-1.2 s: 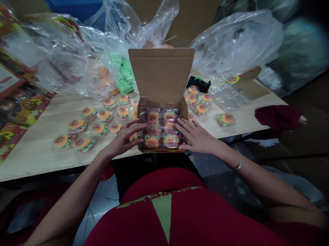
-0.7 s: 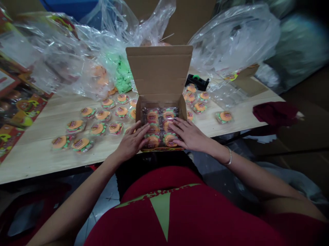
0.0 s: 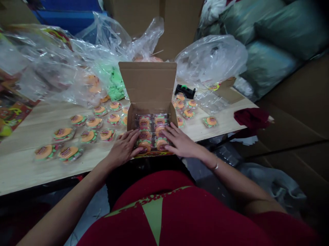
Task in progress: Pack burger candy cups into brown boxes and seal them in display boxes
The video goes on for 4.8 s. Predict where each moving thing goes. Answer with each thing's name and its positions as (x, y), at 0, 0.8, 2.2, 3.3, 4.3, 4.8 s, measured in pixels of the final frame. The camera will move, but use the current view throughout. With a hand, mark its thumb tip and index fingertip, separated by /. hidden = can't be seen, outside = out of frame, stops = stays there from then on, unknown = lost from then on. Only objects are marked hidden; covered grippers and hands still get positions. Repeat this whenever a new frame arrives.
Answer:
left hand: (143, 149)/(141, 132) (153, 147)/(147, 132) (154, 148)/(145, 136) (154, 148)/(145, 137) (154, 146)/(147, 132) (153, 146)/(148, 131)
right hand: (164, 148)/(161, 131) (171, 146)/(164, 133) (147, 122)/(149, 112) (140, 123)/(136, 118) (206, 120)/(211, 116) (200, 120)/(206, 115)

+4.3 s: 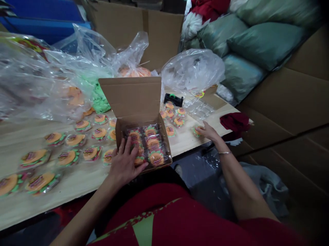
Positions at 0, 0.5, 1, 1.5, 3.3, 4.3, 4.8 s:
burger candy cup: (198, 131) (195, 132) (148, 123) (149, 127) stops
burger candy cup: (109, 156) (109, 156) (109, 156) (109, 156) hidden (131, 127) (132, 128)
burger candy cup: (170, 131) (170, 131) (170, 131) (170, 131) (170, 131) (171, 135) (172, 137)
right hand: (196, 128)/(200, 124) (190, 129)/(195, 123) (151, 124)/(148, 119) (148, 135)/(147, 118) (137, 147)/(144, 131) (160, 130)/(156, 124) (170, 139)/(168, 130)

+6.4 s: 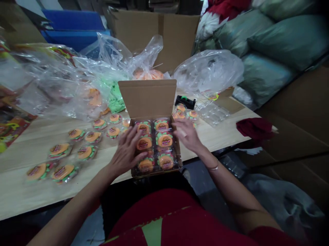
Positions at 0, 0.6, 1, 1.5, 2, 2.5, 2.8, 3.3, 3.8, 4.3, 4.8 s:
burger candy cup: (86, 152) (84, 154) (106, 157) (143, 160) (148, 161) (147, 159) (147, 158) (148, 161) (147, 160) (147, 160) (150, 160)
burger candy cup: hidden (189, 135) (195, 140) (166, 155) (168, 156) stops
left hand: (145, 149)/(141, 130) (92, 151)/(84, 152) unknown
right hand: (176, 128)/(172, 122) (187, 135)/(190, 129) (193, 143)/(197, 137) (167, 159)/(167, 146) (168, 165)/(165, 151) (171, 163)/(165, 145) (172, 157)/(167, 142) (172, 165)/(166, 151) (172, 162)/(167, 146) (171, 162)/(166, 147) (171, 163)/(175, 136)

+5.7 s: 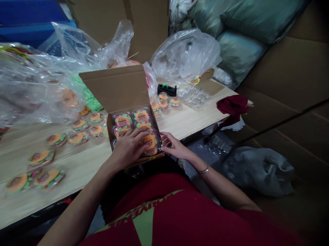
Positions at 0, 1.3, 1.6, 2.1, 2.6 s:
brown cardboard display box with open lid: (129, 115) (129, 115) (129, 115) (131, 123) (82, 151)
left hand: (148, 143)/(150, 134) (149, 148)/(152, 139) (146, 151)/(145, 135) (116, 144)/(102, 130) (41, 208)/(66, 180)
right hand: (161, 149)/(159, 134) (156, 144)/(151, 135) (148, 142)/(144, 136) (152, 137)/(158, 120) (126, 168)/(129, 140)

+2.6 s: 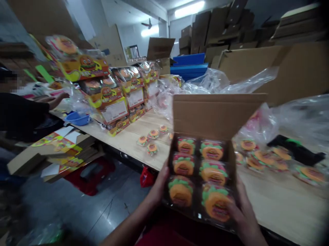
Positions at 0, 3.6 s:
brown cardboard display box with open lid: (203, 154) (146, 141)
left hand: (167, 168)/(172, 159) (204, 168)/(202, 161)
right hand: (223, 198)/(230, 172) (266, 210)/(274, 194)

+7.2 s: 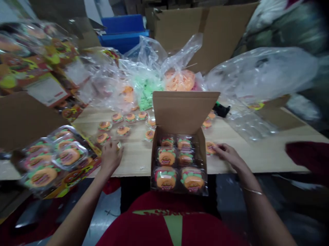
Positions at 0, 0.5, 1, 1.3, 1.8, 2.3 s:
burger candy cup: (116, 146) (136, 159) (170, 131) (168, 137) stops
burger candy cup: (210, 148) (214, 153) (190, 154) (190, 156) stops
burger candy cup: (123, 131) (123, 131) (123, 131) (123, 131) (129, 128) (137, 139)
burger candy cup: (207, 124) (207, 124) (207, 124) (207, 124) (207, 130) (207, 135)
left hand: (123, 146)/(120, 143) (141, 160)/(133, 153) (174, 137)/(168, 127) (170, 142)/(166, 133) (135, 130)/(130, 127) (138, 138)/(132, 137)
right hand: (213, 147)/(215, 149) (212, 156)/(215, 147) (194, 160)/(194, 147) (196, 158)/(192, 149) unknown

